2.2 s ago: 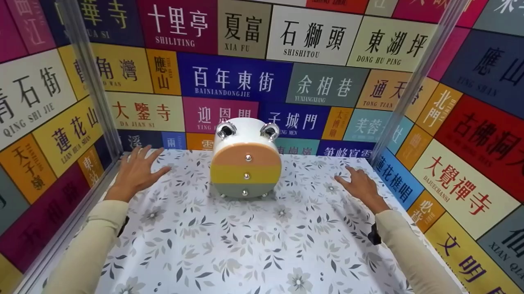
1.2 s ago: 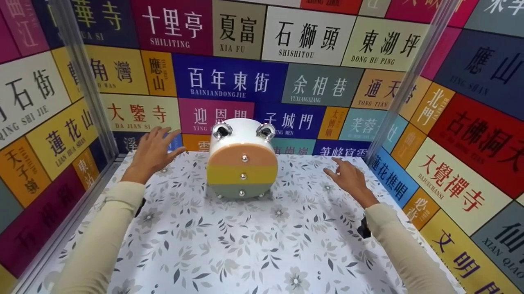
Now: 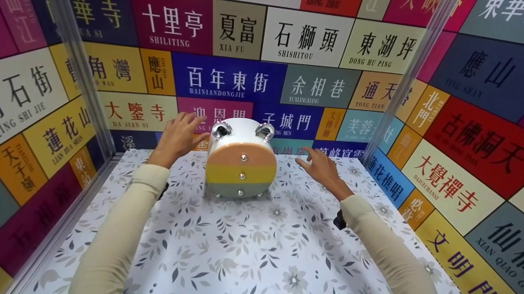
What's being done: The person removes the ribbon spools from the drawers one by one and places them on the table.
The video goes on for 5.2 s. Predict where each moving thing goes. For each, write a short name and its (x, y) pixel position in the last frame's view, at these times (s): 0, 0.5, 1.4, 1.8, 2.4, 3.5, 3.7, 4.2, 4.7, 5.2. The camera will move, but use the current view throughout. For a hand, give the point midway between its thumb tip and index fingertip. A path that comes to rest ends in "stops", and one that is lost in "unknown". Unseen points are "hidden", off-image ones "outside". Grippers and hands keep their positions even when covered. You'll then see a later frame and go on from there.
orange drawer with silver knob: (242, 155) (242, 155) (242, 155) (242, 155) (242, 155) (238, 158) (238, 159) (240, 163) (240, 169) (241, 173)
left hand: (213, 123) (221, 120) (227, 120) stops
right hand: (303, 150) (290, 148) (269, 145) (259, 147) (252, 153) (247, 157) (247, 158) (249, 165) (251, 173) (251, 180)

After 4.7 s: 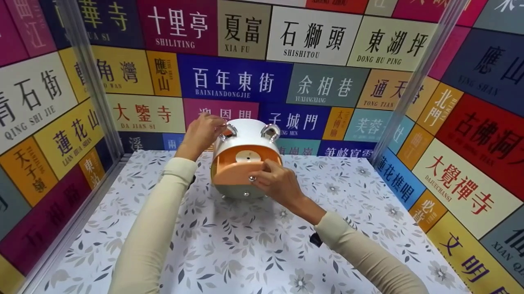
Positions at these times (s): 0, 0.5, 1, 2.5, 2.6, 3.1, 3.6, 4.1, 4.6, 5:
pink ribbon spool: (248, 157) (248, 157) (248, 157) (245, 165) (246, 165) (245, 160) (255, 150) (292, 144) (319, 164) (326, 181)
right hand: (256, 174) (257, 181) (257, 185) (255, 163) (255, 166) (256, 161) (263, 150) (298, 145) (325, 162) (332, 178)

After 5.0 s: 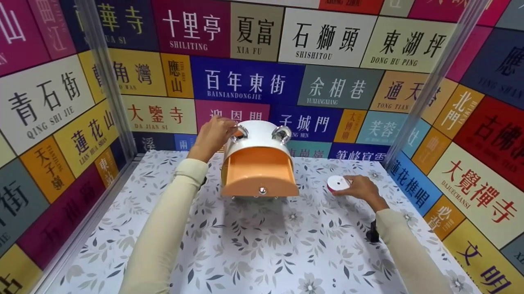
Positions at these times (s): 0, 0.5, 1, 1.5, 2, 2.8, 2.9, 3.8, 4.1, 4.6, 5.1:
orange drawer with silver knob: (260, 180) (260, 180) (260, 180) (260, 180) (260, 180) (260, 180) (260, 180) (258, 180) (257, 180) (255, 176) (256, 168)
pink ribbon spool: (338, 185) (343, 197) stops
right hand: (343, 182) (351, 194) (349, 196) (344, 177) (323, 155) (289, 155) (286, 158) (268, 188) (267, 189) (264, 183) (265, 168)

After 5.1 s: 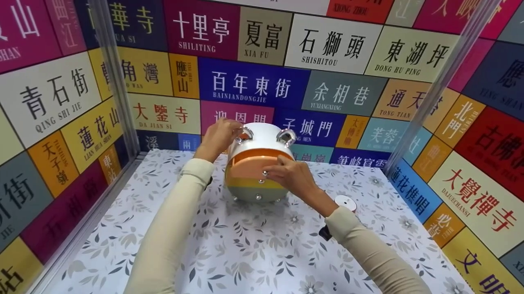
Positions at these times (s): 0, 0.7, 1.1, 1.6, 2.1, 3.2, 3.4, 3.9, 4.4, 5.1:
yellow drawer with silver knob: (256, 184) (256, 184) (256, 184) (256, 184) (257, 179) (262, 191) (262, 193) stops
right hand: (269, 170) (268, 160) (268, 160) (265, 177) (267, 178) (270, 195) (270, 197) stops

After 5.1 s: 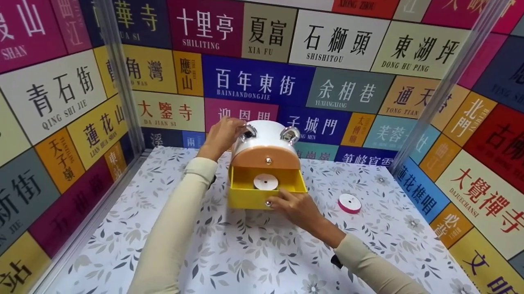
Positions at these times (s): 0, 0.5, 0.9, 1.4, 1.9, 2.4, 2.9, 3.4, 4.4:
green ribbon spool: (265, 182) (265, 182) (265, 182) (265, 182) (265, 183) (272, 181) (283, 178) (308, 170) (323, 197)
right hand: (274, 198) (274, 187) (273, 177) (274, 183) (275, 185) (283, 181) (289, 172) (313, 165) (331, 191)

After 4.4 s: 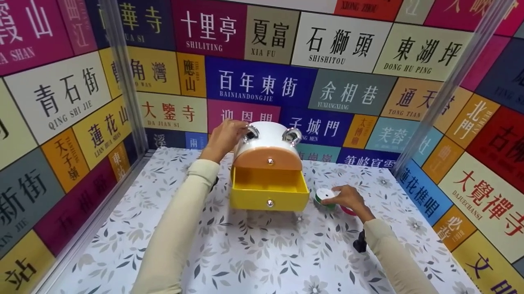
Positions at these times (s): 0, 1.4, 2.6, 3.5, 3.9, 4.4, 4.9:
yellow drawer with silver knob: (269, 196) (269, 196) (269, 196) (267, 195) (267, 195) (266, 191) (264, 186)
right hand: (333, 192) (326, 178) (283, 185) (274, 201) (274, 199) (272, 194) (270, 188)

